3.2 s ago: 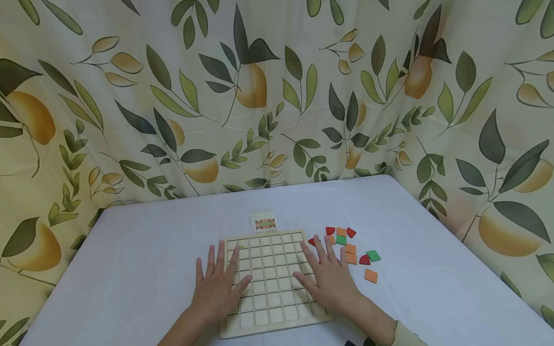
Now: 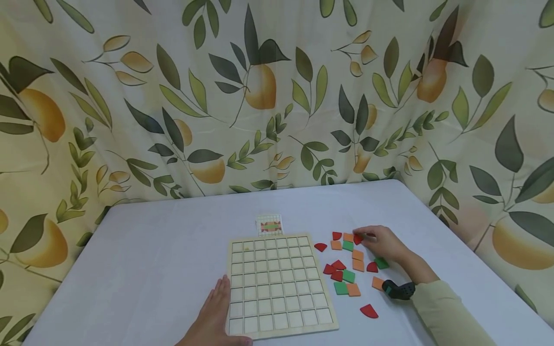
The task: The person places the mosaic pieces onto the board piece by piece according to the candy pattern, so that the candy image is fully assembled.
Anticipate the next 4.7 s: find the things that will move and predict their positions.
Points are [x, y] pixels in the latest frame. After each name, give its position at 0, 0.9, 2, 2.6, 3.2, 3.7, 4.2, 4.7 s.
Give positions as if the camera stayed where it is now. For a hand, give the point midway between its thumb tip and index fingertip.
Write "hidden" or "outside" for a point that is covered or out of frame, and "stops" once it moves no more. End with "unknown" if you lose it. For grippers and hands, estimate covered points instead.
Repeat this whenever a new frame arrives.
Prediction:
red quarter-circle tile: [357, 240] [359, 244] [331, 255] [316, 260] [311, 262] stops
right hand: [366, 236] [369, 241] [341, 254] [327, 257] [322, 259] stops

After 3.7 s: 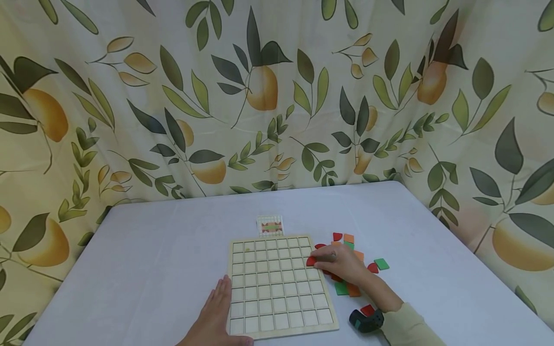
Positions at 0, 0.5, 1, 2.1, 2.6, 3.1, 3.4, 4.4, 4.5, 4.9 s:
right hand: [321, 260] [321, 261] [320, 261] [326, 255] [342, 246] [355, 239] [361, 236] stops

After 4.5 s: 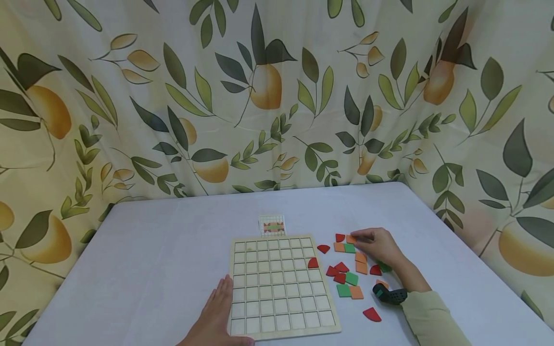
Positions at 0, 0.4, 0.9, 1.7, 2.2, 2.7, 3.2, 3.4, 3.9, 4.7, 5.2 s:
orange square tile: [351, 239] [352, 240] [357, 241] [348, 251] [337, 257] [327, 264] [322, 273] [320, 274] [317, 274] stops
right hand: [362, 238] [362, 238] [366, 239] [358, 250] [347, 255] [338, 264] [331, 272] [329, 272] [327, 272] stops

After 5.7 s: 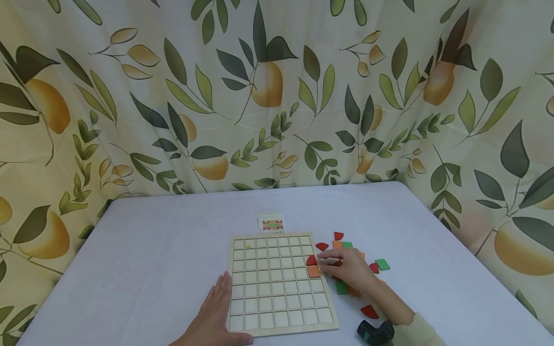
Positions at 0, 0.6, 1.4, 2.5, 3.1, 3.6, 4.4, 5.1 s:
red quarter-circle tile: [322, 246] [322, 246] [322, 246] [325, 247] [327, 250] [327, 253] [321, 270] [318, 284]
right hand: [327, 262] [334, 246] [331, 246] [331, 247] [336, 251] [337, 252] [331, 269] [326, 283]

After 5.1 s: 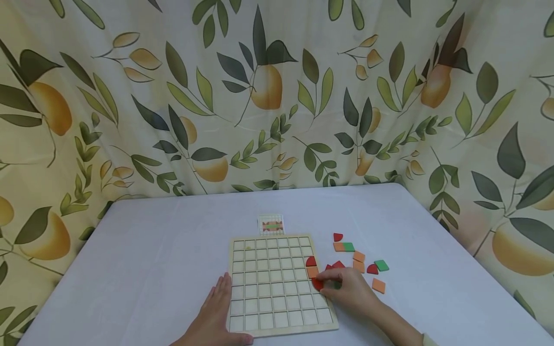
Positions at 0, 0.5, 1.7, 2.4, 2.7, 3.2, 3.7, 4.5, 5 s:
right hand: [325, 284] [325, 285] [325, 283] [338, 255] [342, 245] [345, 236] [345, 234] stops

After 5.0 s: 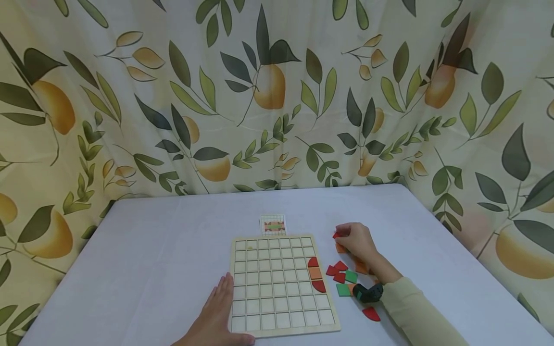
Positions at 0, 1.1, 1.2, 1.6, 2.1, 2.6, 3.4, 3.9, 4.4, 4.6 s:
red quarter-circle tile: [336, 235] [321, 248] [319, 250] [313, 256] [307, 260] [302, 261] stops
right hand: [345, 233] [328, 244] [327, 246] [321, 253] [313, 257] [308, 259] [306, 261] [305, 261] [315, 257] [322, 254]

